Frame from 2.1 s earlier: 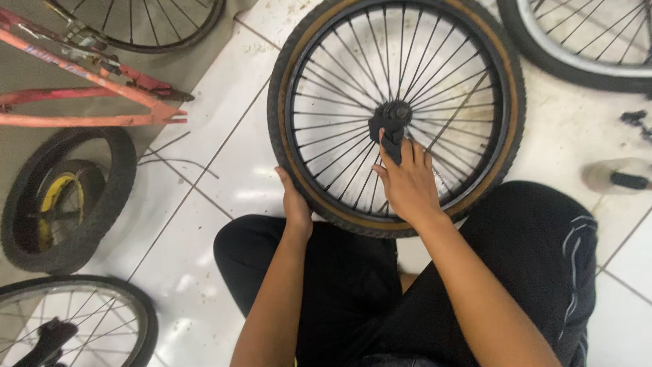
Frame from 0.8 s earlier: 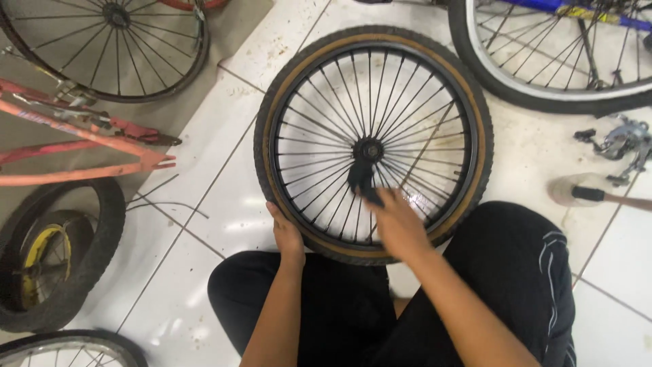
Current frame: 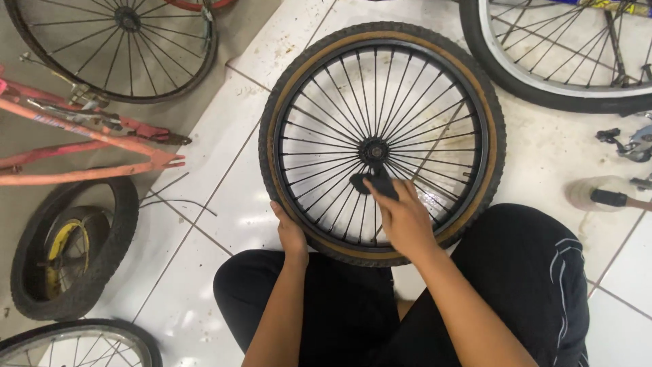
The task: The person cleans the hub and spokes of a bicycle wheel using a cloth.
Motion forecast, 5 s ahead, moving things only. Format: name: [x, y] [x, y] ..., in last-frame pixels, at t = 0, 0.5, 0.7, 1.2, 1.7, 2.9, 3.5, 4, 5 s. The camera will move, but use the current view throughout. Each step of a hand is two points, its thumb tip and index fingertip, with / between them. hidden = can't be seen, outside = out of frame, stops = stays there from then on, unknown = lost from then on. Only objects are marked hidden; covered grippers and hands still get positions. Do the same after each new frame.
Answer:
black cleaning cloth: [376, 181] [373, 185] [376, 172] [384, 179] [392, 185] [394, 174] [372, 192] [372, 179] [370, 181]
left hand: [271, 200]/[293, 210] [274, 199]/[296, 213] [274, 199]/[295, 211] [306, 214]/[286, 224] [295, 208]/[284, 215] [281, 201]/[283, 205] [272, 196]/[269, 199] [273, 202]/[284, 210] [273, 198]/[286, 205]
right hand: [381, 206]/[367, 193] [383, 212]/[372, 206] [388, 204]/[377, 193] [387, 205]/[382, 194] [396, 205]/[386, 194] [387, 195]/[382, 182] [383, 214]/[366, 208] [383, 216]/[365, 194] [367, 199]/[356, 181]

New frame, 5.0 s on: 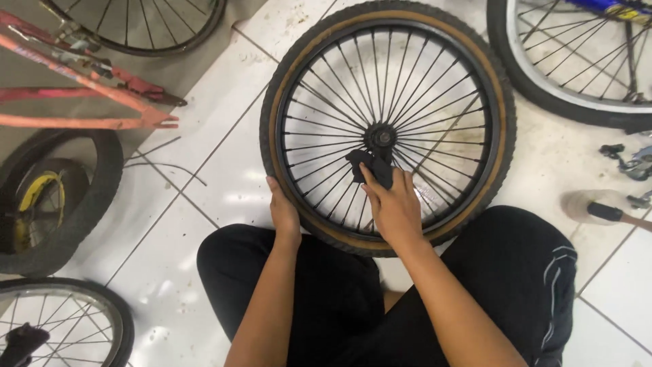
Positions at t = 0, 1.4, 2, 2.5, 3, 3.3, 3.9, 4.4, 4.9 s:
black cleaning cloth: [372, 167] [342, 174] [375, 146] [376, 160] [360, 190] [377, 177] [377, 184] [378, 172] [383, 167]
left hand: [268, 173]/[280, 184] [269, 172]/[280, 182] [268, 172]/[275, 179] [270, 174]/[277, 181] [298, 190]/[279, 202] [313, 208]/[272, 193] [294, 181]/[272, 185] [283, 172]/[268, 180] [282, 172]/[275, 182]
right hand: [367, 185]/[357, 165] [332, 179]/[330, 167] [367, 162]/[357, 148] [375, 188]/[363, 171] [365, 215]/[355, 208] [402, 214]/[378, 203] [384, 212]/[375, 210] [385, 199]/[368, 184] [388, 193]/[375, 175]

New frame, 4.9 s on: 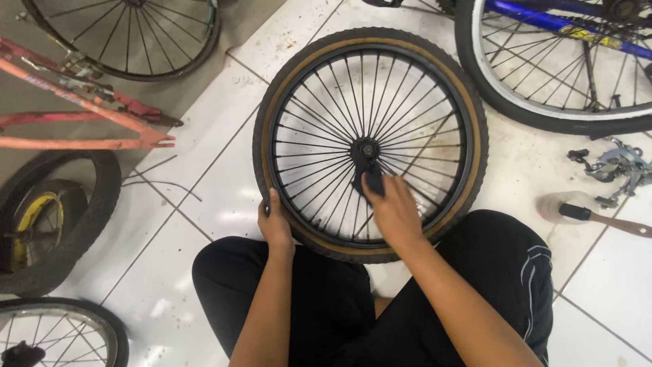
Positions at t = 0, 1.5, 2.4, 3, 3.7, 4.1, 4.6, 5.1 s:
black cleaning cloth: [369, 175] [367, 174] [356, 195] [384, 201] [384, 164] [384, 193] [383, 182] [383, 179]
left hand: [274, 183]/[268, 193] [301, 203]/[275, 203] [295, 205]/[269, 206] [295, 200]/[267, 204] stops
right hand: [375, 200]/[362, 183] [375, 185]/[364, 177] [367, 211]/[351, 201] [379, 231]/[380, 195] [369, 179]/[382, 148] [369, 216]/[387, 189] [379, 199]/[378, 173] [371, 196]/[383, 166]

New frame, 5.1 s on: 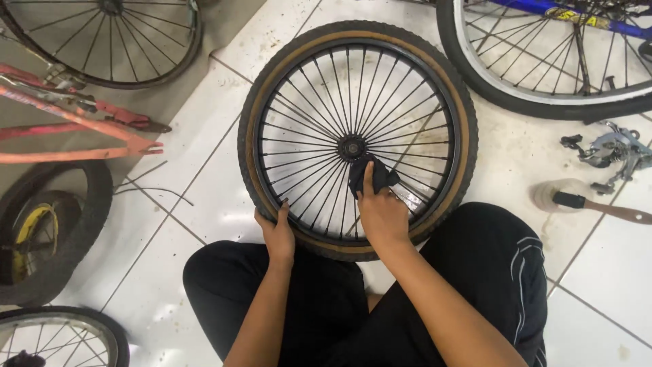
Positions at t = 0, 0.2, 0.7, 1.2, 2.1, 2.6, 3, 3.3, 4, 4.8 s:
black cleaning cloth: [371, 176] [371, 176] [389, 199] [363, 176] [351, 181] [323, 221] [352, 180] [342, 214] [355, 176] [332, 202]
right hand: [359, 195]/[370, 164] [360, 195]/[371, 165] [377, 212]/[391, 209] [352, 192]/[354, 160] [353, 200]/[346, 165] [323, 235]/[315, 231] [357, 198]/[346, 179] [342, 230]/[340, 217] [350, 190]/[345, 168] [337, 224]/[323, 208]

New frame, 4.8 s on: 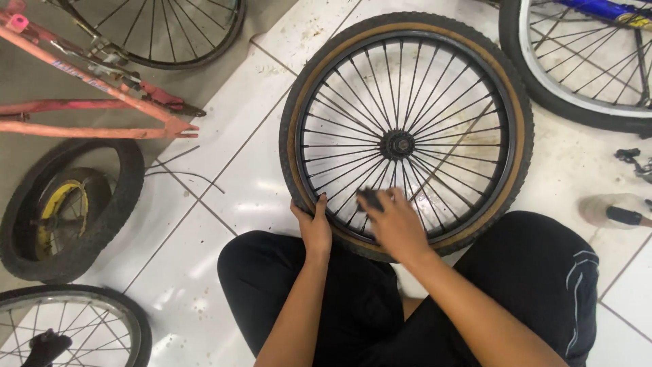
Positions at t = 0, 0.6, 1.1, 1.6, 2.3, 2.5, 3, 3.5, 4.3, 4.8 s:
black cleaning cloth: [370, 199] [369, 209] [382, 199] [390, 195] [386, 191] [410, 168] [395, 175] [375, 193] [394, 179] [403, 176]
left hand: [321, 193]/[293, 195] [322, 192]/[294, 196] [329, 206]/[305, 207] [325, 204]/[300, 205] [338, 196]/[303, 200] [334, 196]/[303, 202] [322, 193]/[299, 208] [316, 191]/[300, 206] [312, 201]/[289, 200] [321, 200]/[289, 198]
right hand: [374, 222]/[360, 204] [376, 234]/[359, 218] [386, 225]/[372, 208] [391, 217]/[380, 195] [383, 206]/[370, 191] [403, 177]/[395, 156] [385, 195]/[378, 165] [370, 210]/[360, 194] [391, 203]/[383, 176] [397, 200]/[390, 173]

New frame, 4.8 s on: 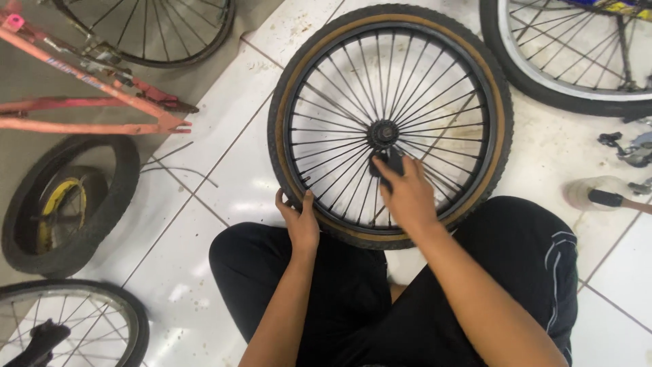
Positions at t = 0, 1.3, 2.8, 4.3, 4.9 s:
black cleaning cloth: [387, 164] [340, 200] [387, 162] [385, 158] [386, 165]
left hand: [309, 190]/[278, 190] [296, 176]/[282, 185] [293, 181]/[276, 182] [292, 178]/[289, 196] [278, 176]/[294, 189]
right hand: [382, 188]/[374, 162] [352, 222]/[335, 210] [389, 185]/[376, 157] [388, 175]/[376, 158] [388, 184]/[372, 162]

